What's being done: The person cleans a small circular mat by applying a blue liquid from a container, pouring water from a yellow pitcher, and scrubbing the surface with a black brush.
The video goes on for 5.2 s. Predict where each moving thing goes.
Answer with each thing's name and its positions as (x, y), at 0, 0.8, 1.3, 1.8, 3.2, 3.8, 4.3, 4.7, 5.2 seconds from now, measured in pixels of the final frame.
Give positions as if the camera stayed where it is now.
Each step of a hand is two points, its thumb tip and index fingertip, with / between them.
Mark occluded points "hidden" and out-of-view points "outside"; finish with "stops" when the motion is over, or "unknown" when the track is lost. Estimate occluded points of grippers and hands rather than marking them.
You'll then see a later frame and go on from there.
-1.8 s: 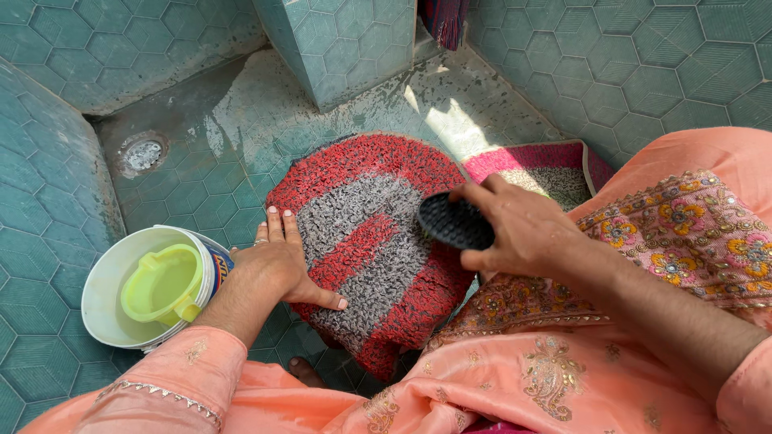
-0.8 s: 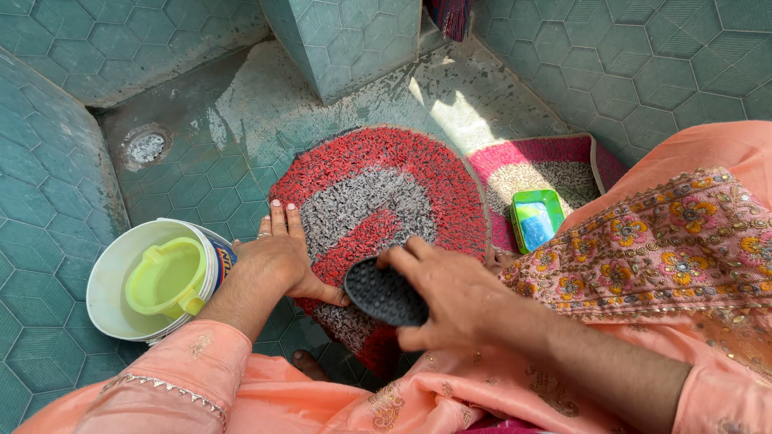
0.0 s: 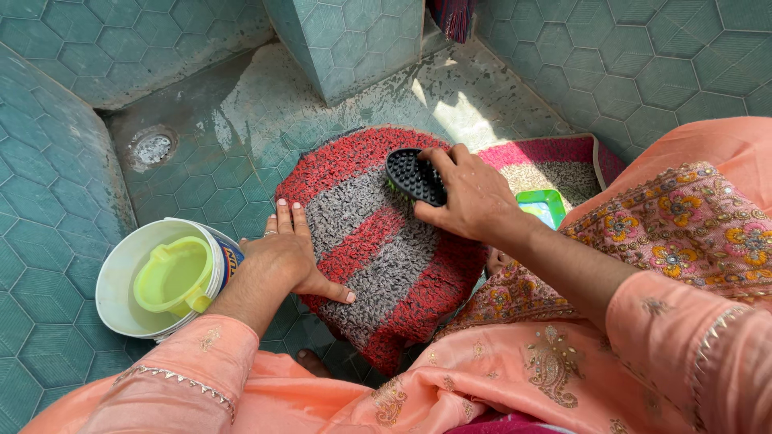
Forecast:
black oval scrub brush with green bristles: (419, 177) (374, 193) (382, 168) (354, 182) (375, 155) (391, 158) (358, 206) (391, 185) (396, 193)
right hand: (413, 219)/(418, 162) (373, 224)/(386, 169) (377, 198)/(397, 146) (354, 215)/(362, 159) (365, 194)/(370, 138) (387, 194)/(392, 140) (362, 241)/(358, 182) (391, 217)/(402, 160) (394, 227)/(397, 171)

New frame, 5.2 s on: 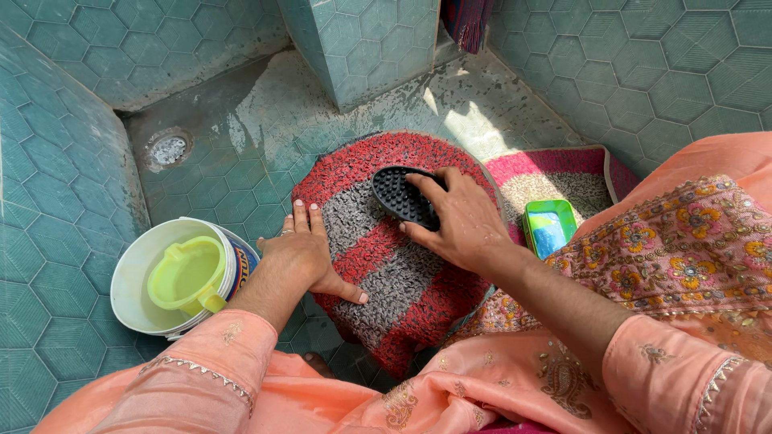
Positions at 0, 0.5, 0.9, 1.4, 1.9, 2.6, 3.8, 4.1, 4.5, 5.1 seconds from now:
black oval scrub brush with green bristles: (409, 198) (440, 187) (396, 253) (468, 190) (445, 204) (426, 261) (404, 265) (475, 180) (387, 249) (452, 168)
left hand: (365, 305)/(311, 206) (365, 303)/(312, 204) (364, 303)/(311, 205) (364, 302)/(312, 203) (364, 302)/(311, 204) (364, 304)/(311, 204) (364, 306)/(310, 207) (365, 305)/(311, 204) (367, 306)/(312, 206) (436, 250)/(381, 189)
right hand: (406, 231)/(411, 177) (437, 223)/(445, 168) (405, 292)/(405, 227) (465, 226)/(473, 171) (454, 191)/(421, 204) (425, 267)/(419, 237) (421, 303)/(408, 238) (458, 228)/(468, 168) (397, 283)/(389, 218) (440, 188)/(467, 152)

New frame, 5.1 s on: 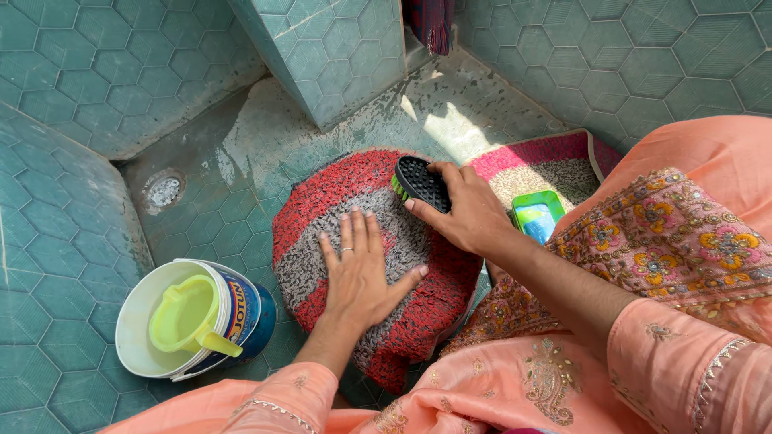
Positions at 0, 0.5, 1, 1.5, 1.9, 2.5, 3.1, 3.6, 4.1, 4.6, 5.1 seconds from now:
black oval scrub brush with green bristles: (421, 186) (418, 193) (415, 197) (413, 196) (411, 196) (412, 197) (408, 197) (412, 194) (411, 196) (323, 239) (290, 271)
left hand: (417, 267)/(356, 214) (355, 231)/(301, 201) (382, 248)/(342, 197) (383, 240)/(342, 198) (386, 208)/(359, 164) (408, 243)/(387, 197) (358, 183)/(327, 154) (401, 238)/(367, 195) (347, 224)/(306, 190) (248, 256)/(251, 253) (302, 282)/(258, 277)
right hand: (411, 207)/(434, 167) (408, 215)/(431, 170) (406, 216)/(429, 173) (404, 217)/(426, 173) (402, 216)/(423, 171) (404, 217)/(424, 172) (400, 219)/(420, 174) (404, 216)/(424, 169) (402, 219)/(423, 173) (319, 271)/(342, 210) (346, 298)/(325, 246)

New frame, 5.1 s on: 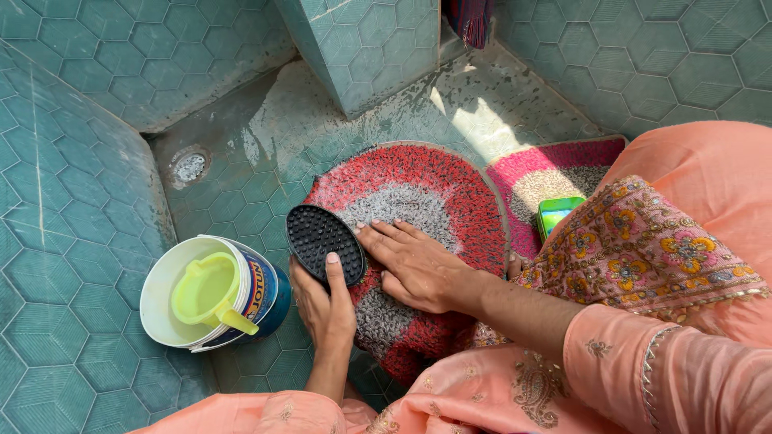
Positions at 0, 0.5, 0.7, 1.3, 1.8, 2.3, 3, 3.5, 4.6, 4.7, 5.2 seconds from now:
black oval scrub brush with green bristles: (326, 245) (328, 240) (328, 241) (325, 246) (326, 242) (329, 243) (313, 226) stops
left hand: (338, 256)/(294, 248) (391, 270)/(296, 247) (390, 272)/(296, 248) (390, 274)/(293, 251) (390, 273)/(294, 249) (390, 273)/(293, 250) (372, 259)/(283, 231) (366, 252)/(282, 228) (371, 254)/(283, 227) (369, 255)/(281, 228) (361, 249)/(284, 228)
right hand: (380, 276)/(363, 223) (392, 202)/(402, 150) (392, 228)/(403, 178) (383, 220)/(373, 175) (384, 202)/(382, 155) (385, 198)/(391, 148) (392, 278)/(381, 222) (389, 305)/(380, 243) (417, 233)/(435, 173) (411, 265)/(428, 199) (384, 267)/(390, 206)

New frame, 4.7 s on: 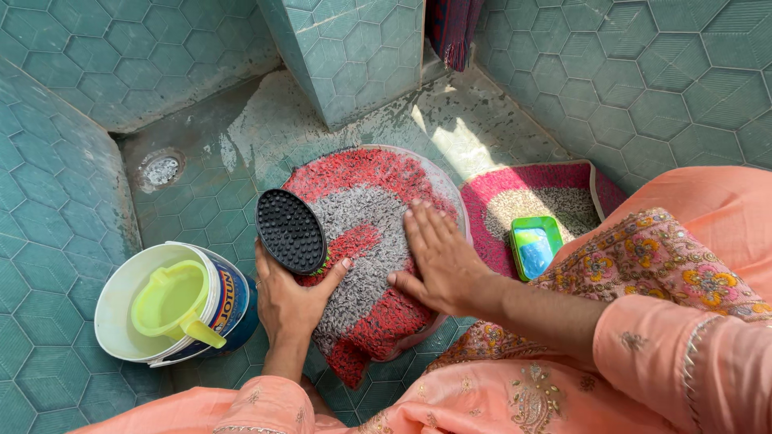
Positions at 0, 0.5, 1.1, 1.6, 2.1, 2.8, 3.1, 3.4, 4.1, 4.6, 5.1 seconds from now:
left hand: (348, 265)/(258, 235) (340, 259)/(262, 235) (329, 255)/(264, 231) (330, 256)/(262, 235) (351, 267)/(257, 237) (349, 266)/(257, 236) (347, 266)/(262, 234) (340, 261)/(255, 232) (338, 262)/(256, 233) (343, 267)/(256, 235) (343, 268)/(258, 237)
right hand: (390, 276)/(409, 212) (363, 277)/(371, 217) (349, 299)/(338, 242) (349, 328)/(337, 265) (405, 302)/(397, 232) (388, 344)/(384, 262) (391, 312)/(379, 245) (386, 324)/(381, 253) (369, 332)/(354, 263) (372, 281)/(383, 215) (377, 234)/(401, 173)

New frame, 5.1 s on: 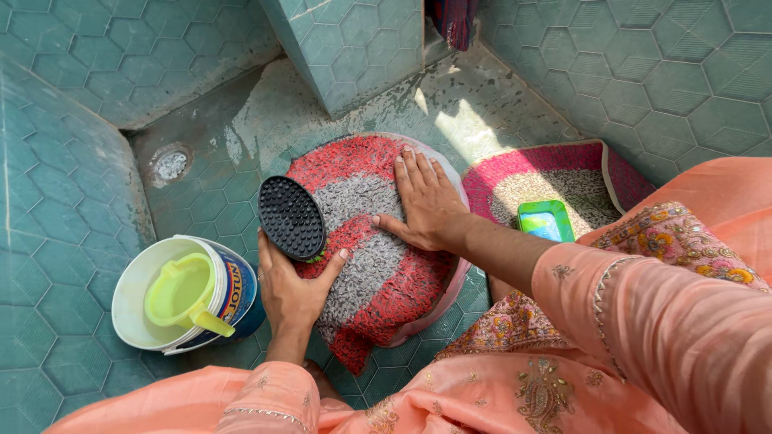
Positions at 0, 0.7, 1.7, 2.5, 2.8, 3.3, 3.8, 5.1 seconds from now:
black oval scrub brush with green bristles: (292, 218) (283, 220) (290, 229) (306, 221) (304, 217) (305, 228) stops
left hand: (344, 255)/(261, 227) (317, 246)/(274, 229) (331, 257)/(272, 236) (346, 258)/(288, 235) (342, 250)/(285, 231) (351, 250)/(296, 227) (317, 256)/(265, 237) (355, 283)/(264, 247)
right hand: (377, 221)/(399, 160) (369, 216)/(388, 157) (343, 233)/(347, 180) (396, 261)/(408, 196) (399, 314)/(399, 243) (383, 312)/(390, 241) (378, 226)/(409, 173) (315, 186)/(357, 150)

